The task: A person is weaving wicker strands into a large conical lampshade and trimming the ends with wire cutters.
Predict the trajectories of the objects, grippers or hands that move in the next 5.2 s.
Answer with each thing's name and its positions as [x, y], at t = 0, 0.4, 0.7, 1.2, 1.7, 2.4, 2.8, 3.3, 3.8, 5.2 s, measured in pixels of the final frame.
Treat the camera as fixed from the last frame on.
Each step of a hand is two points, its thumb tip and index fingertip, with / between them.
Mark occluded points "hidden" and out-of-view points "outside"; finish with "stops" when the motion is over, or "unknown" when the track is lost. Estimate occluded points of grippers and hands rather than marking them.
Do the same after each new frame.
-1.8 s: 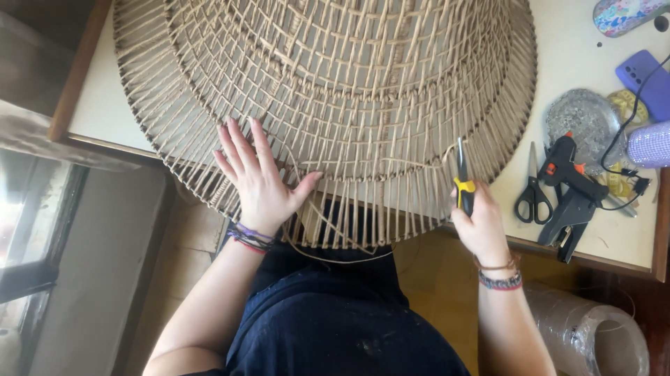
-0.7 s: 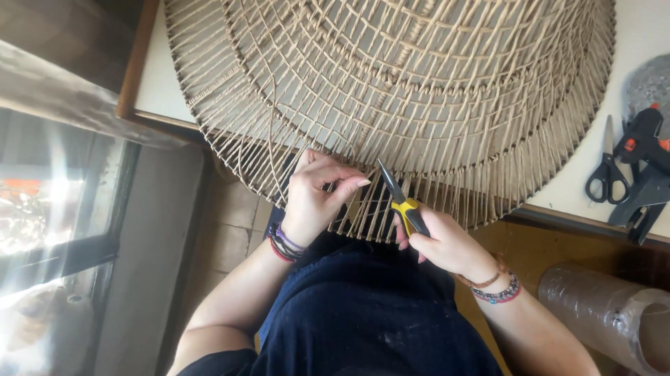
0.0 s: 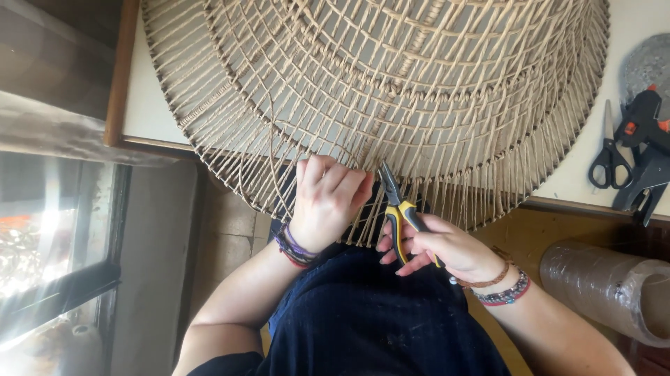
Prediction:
yellow and black pliers: [399, 209] [448, 223] [431, 213] [428, 198] [516, 221] [445, 200] [465, 190] [599, 219] [465, 269] [429, 253]
long wicker strand: [361, 167] [400, 179] [386, 172] [390, 167] [438, 179] [414, 173] [419, 168] [505, 171] [539, 201] [538, 187]
left hand: [369, 174]/[362, 179] [379, 179]/[379, 165] [391, 171]/[380, 178] [401, 170]/[380, 172] [392, 188]/[386, 151] [411, 179]/[399, 187] [399, 191]/[397, 179] [413, 201]/[406, 192] [470, 270]/[480, 264] [455, 257]/[449, 234]
right hand: [416, 247]/[383, 236] [459, 242]/[461, 229] [444, 248]/[420, 232] [459, 228]/[434, 230] [535, 240]/[534, 224] [469, 232]/[440, 227] [485, 211]/[486, 188] [599, 241]/[611, 211] [452, 290]/[471, 220] [576, 198]/[545, 232]

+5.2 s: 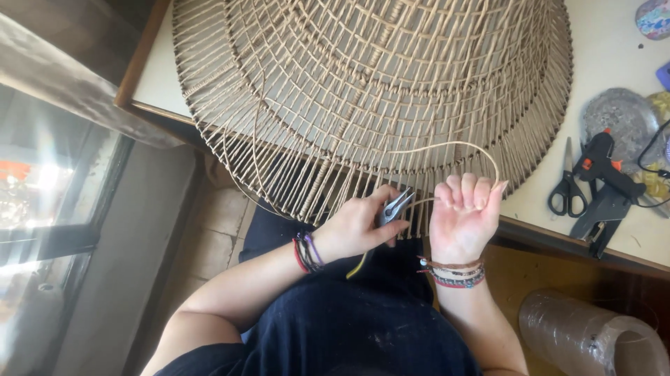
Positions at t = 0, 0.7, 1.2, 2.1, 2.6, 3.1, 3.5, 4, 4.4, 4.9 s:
yellow and black pliers: [381, 221] [317, 191] [321, 172] [328, 171] stops
long wicker strand: [461, 144] [402, 153] [420, 157] [387, 149] [389, 152] [381, 146] [402, 155] [399, 156] [440, 174] [444, 175]
left hand: [403, 226]/[401, 207] [346, 185]/[334, 186] [351, 168]/[342, 170] [358, 167]/[349, 168] stops
right hand: [510, 182]/[481, 210] [423, 164]/[420, 166] [451, 173]/[456, 176] [388, 154]/[396, 166] [391, 156]/[400, 169] [385, 151]/[394, 161] [411, 162]/[423, 173] [411, 159]/[426, 169] [490, 192]/[488, 219] [494, 194]/[490, 215]

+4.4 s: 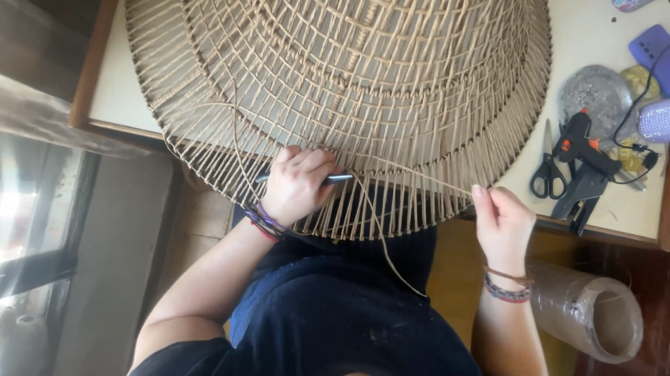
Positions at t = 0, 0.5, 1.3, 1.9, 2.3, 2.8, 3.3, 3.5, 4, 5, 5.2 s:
long wicker strand: [429, 179] [433, 179] [390, 158] [436, 174] [386, 158] [390, 159] [390, 159] [442, 164] [452, 167] [443, 185] [365, 160]
right hand: [479, 189]/[478, 215] [483, 190]/[479, 210] [401, 162]/[408, 170] [491, 182]/[494, 201] [394, 161]/[402, 178] [399, 164]/[401, 173] [406, 165]/[412, 177] [489, 181]/[491, 195] [487, 182]/[495, 200] [469, 190]/[481, 218] [366, 162]/[378, 171]

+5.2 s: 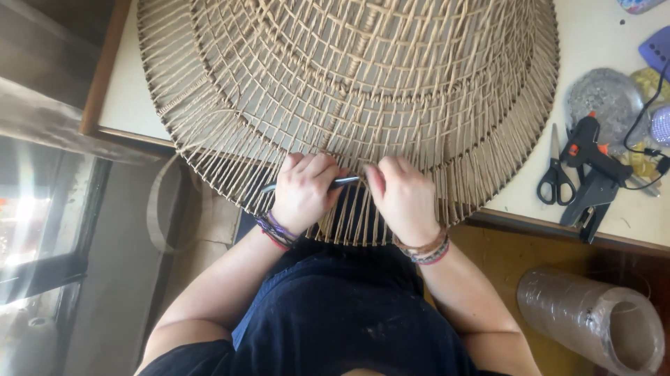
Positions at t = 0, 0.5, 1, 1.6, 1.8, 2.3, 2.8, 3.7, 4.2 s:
yellow and black pliers: [317, 184] [317, 184] [317, 185] [315, 184] [315, 184] [316, 185] [313, 183] [304, 193] [277, 193]
long wicker strand: [366, 164] [368, 160] [369, 161] [392, 165] [437, 174] [435, 177] [409, 168] [395, 169] [387, 168]
left hand: [345, 171]/[335, 179] [345, 172]/[335, 178] [345, 173]/[335, 179] [348, 171]/[337, 173] [346, 171]/[336, 174] [344, 176]/[334, 179] [341, 174]/[331, 176] [337, 185]/[327, 188] [306, 173]/[298, 182]
right hand: [368, 166]/[379, 176] [372, 160]/[379, 170] [374, 161]/[383, 172] [402, 175]/[409, 194] [478, 189]/[494, 220] [487, 189]/[488, 214] [442, 180]/[451, 198] [419, 169]/[420, 177] [411, 163]/[439, 181]

